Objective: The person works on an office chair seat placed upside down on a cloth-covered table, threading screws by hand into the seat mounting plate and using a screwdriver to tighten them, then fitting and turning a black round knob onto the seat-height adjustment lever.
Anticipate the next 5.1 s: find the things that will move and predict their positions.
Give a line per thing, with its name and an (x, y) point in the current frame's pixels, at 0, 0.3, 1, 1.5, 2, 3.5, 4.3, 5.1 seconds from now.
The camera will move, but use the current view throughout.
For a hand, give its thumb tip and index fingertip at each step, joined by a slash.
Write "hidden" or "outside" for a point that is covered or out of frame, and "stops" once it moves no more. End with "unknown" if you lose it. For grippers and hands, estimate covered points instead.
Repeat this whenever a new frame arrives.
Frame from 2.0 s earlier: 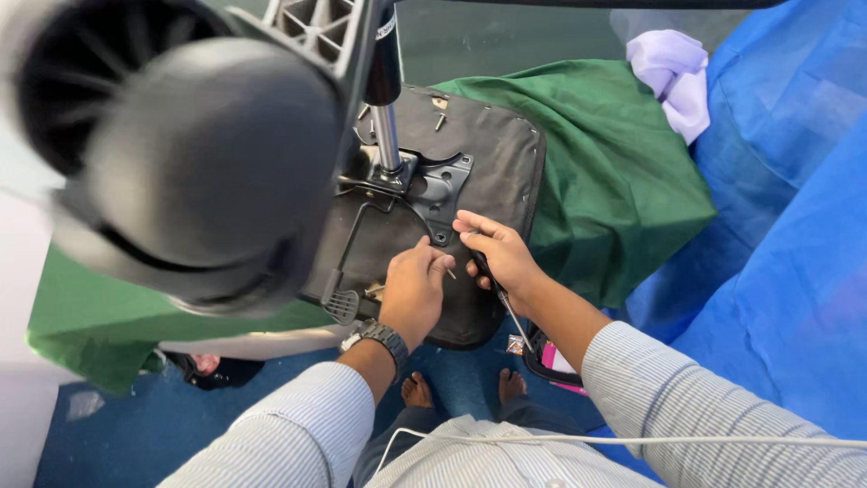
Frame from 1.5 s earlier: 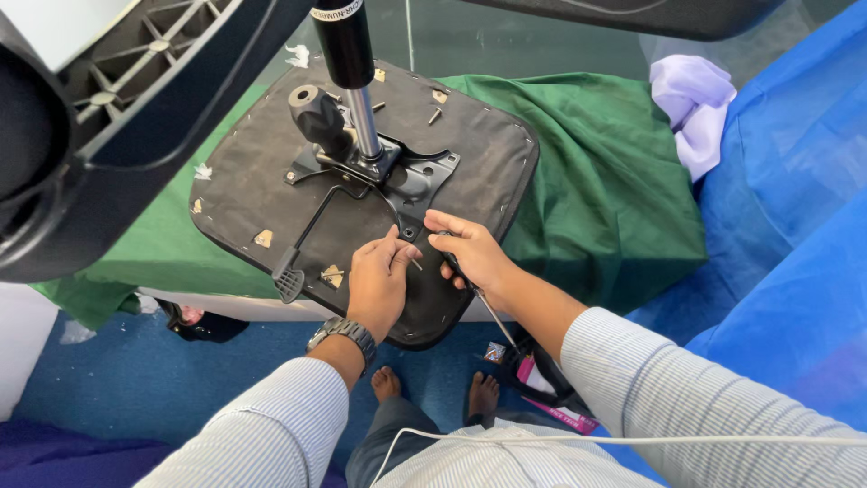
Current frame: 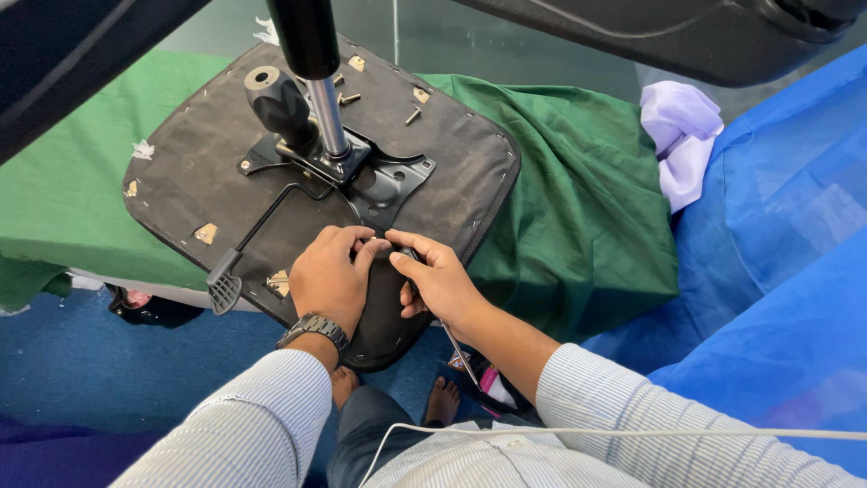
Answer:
black-handled screwdriver: (439, 317) (439, 316) (428, 229) (406, 210) (401, 214) (376, 224) (374, 227) (372, 245)
right hand: (394, 257)/(386, 236) (393, 258)/(385, 237) (423, 192)/(418, 144) (409, 187)/(424, 152) (387, 205)/(414, 171) (381, 225)/(367, 183) (382, 236)/(370, 205) (381, 255)/(368, 224)

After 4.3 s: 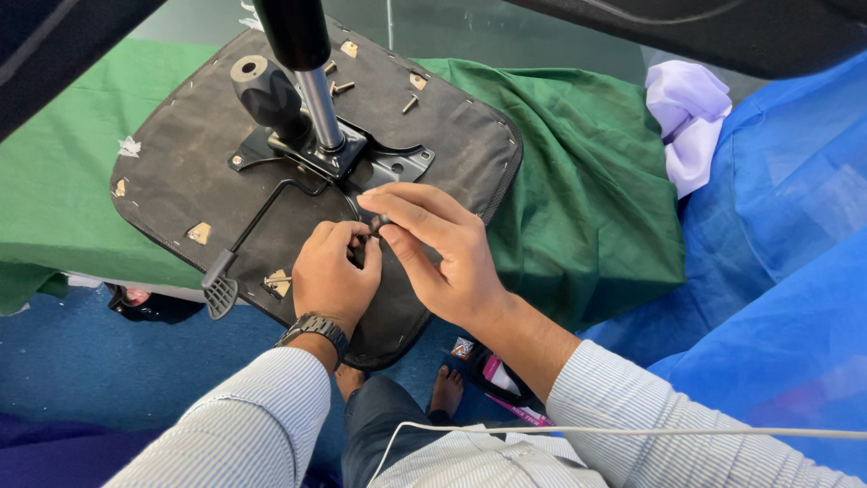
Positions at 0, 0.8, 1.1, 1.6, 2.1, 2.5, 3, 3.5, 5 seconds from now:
black-handled screwdriver: (378, 225) (377, 244) (381, 245) (388, 232) (380, 231) (383, 225) (380, 228) stops
right hand: (387, 235)/(374, 203) (387, 254)/(372, 223) (375, 256)/(375, 223) (380, 241)/(380, 207) (377, 243)/(377, 212) (381, 237)/(378, 200) (387, 244)/(379, 204) (399, 235)/(384, 204) (401, 239)/(389, 213)

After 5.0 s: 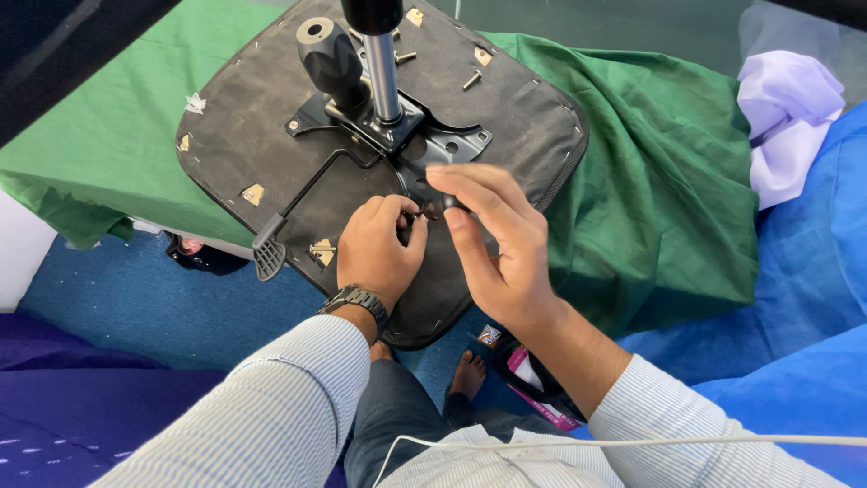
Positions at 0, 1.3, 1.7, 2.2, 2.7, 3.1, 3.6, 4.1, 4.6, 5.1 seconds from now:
silver screw: (413, 217) hidden (412, 216) (415, 213) (413, 217) (408, 216) (407, 214) (403, 218) (399, 222) (390, 227)
right hand: (453, 218)/(445, 190) (424, 217)/(425, 184) (432, 213)/(431, 178) (429, 216)/(439, 176) (431, 230)/(442, 181) (449, 211)/(467, 162) (451, 210)/(452, 168) (466, 207)/(458, 170) (443, 203)/(445, 169) (448, 209)/(461, 155)

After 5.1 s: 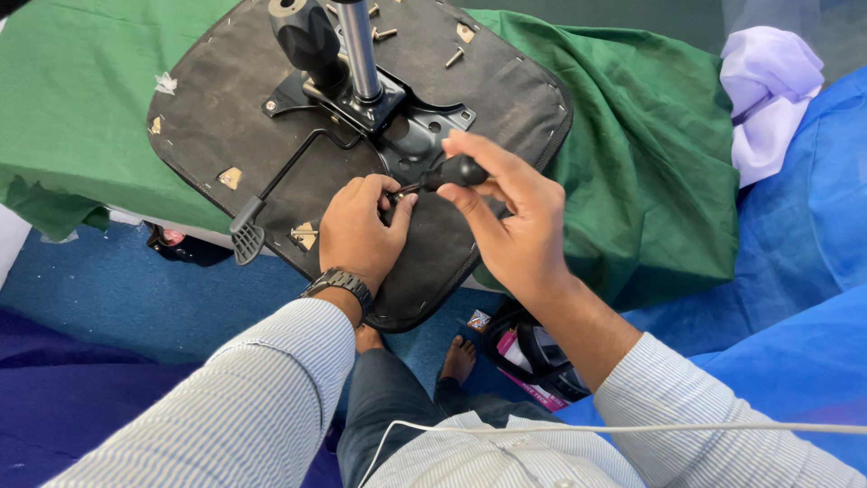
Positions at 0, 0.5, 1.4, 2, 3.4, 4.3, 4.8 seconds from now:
black-handled screwdriver: (432, 180) (479, 198) (470, 289) (466, 289) (463, 292) (468, 273) (385, 221)
silver screw: (394, 197) (439, 227) (439, 227) (439, 227) (439, 227) hidden hidden
silver screw: (305, 235) (305, 235) (305, 235) (345, 257) (344, 255) (346, 255) (352, 250)
left hand: (411, 200)/(393, 195) (406, 218)/(391, 187) (351, 262)/(332, 234) (348, 255)/(342, 255) (352, 243)/(353, 242) (350, 241)/(358, 239) (356, 240)/(363, 236)
right hand: (442, 189)/(455, 133) (494, 158)/(507, 109) (438, 236)/(425, 218) (437, 233)/(429, 216) (433, 237)/(425, 218) (451, 212)/(442, 183) (413, 193)/(424, 139)

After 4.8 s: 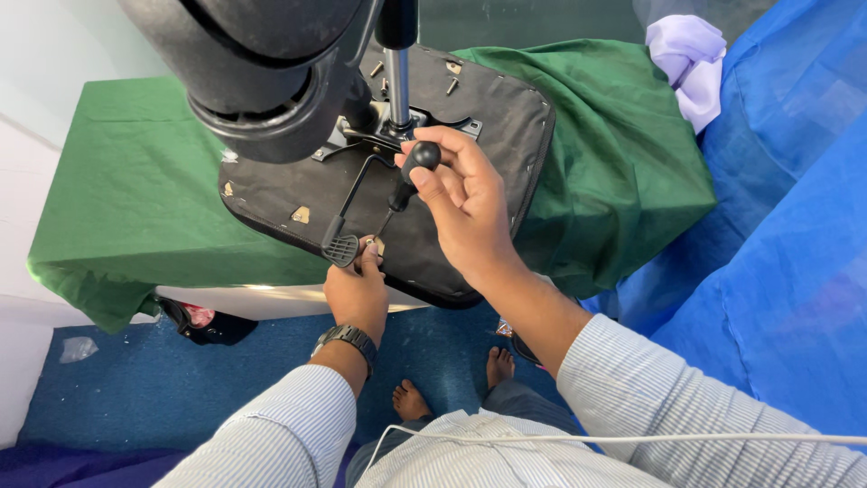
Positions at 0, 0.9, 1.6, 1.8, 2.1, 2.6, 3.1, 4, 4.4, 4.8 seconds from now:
black-handled screwdriver: (400, 198) (385, 209) (371, 208) (370, 207) (377, 201) (377, 207) (381, 207) (373, 209) (375, 208) (380, 213)
left hand: (373, 245)/(378, 244) (377, 244)/(380, 243) (382, 245)/(385, 249) (385, 247)/(386, 251) (386, 251)/(382, 284) (385, 248)/(381, 269) (384, 248)/(380, 268) (384, 245)/(379, 262) stops
right hand: (416, 172)/(417, 136) (389, 193)/(384, 143) (368, 181)/(345, 135) (361, 180)/(340, 136) (371, 166)/(350, 126) (376, 187)/(354, 150) (383, 186)/(358, 153) (375, 192)/(349, 150) (373, 184)/(353, 144) (372, 193)/(365, 156)

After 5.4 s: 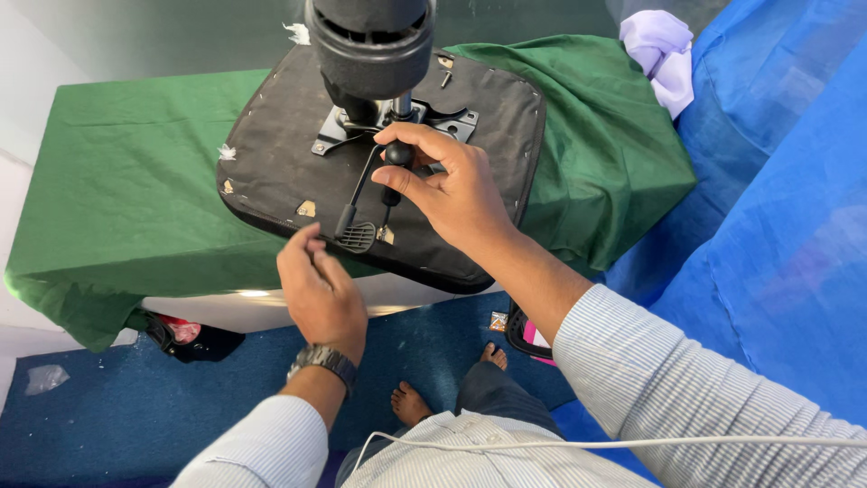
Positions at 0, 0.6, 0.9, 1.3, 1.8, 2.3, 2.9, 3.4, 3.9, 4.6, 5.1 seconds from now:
left hand: (318, 252)/(313, 225) (407, 191)/(382, 152) (397, 198)/(393, 147) (398, 193)/(386, 158) (394, 192)/(387, 146) (396, 195)/(380, 159) (394, 206)/(387, 160) (401, 223)/(377, 172) (384, 232)/(366, 227) (378, 238)/(371, 231) (377, 240)/(371, 231)
right hand: (372, 177)/(375, 136) (396, 165)/(389, 131) (394, 178)/(382, 134) (380, 188)/(367, 142) (385, 182)/(373, 140) (369, 191)/(371, 147) (384, 188)/(376, 142) (400, 183)/(401, 143) (412, 176)/(413, 133) (396, 199)/(386, 153) (402, 190)/(379, 157)

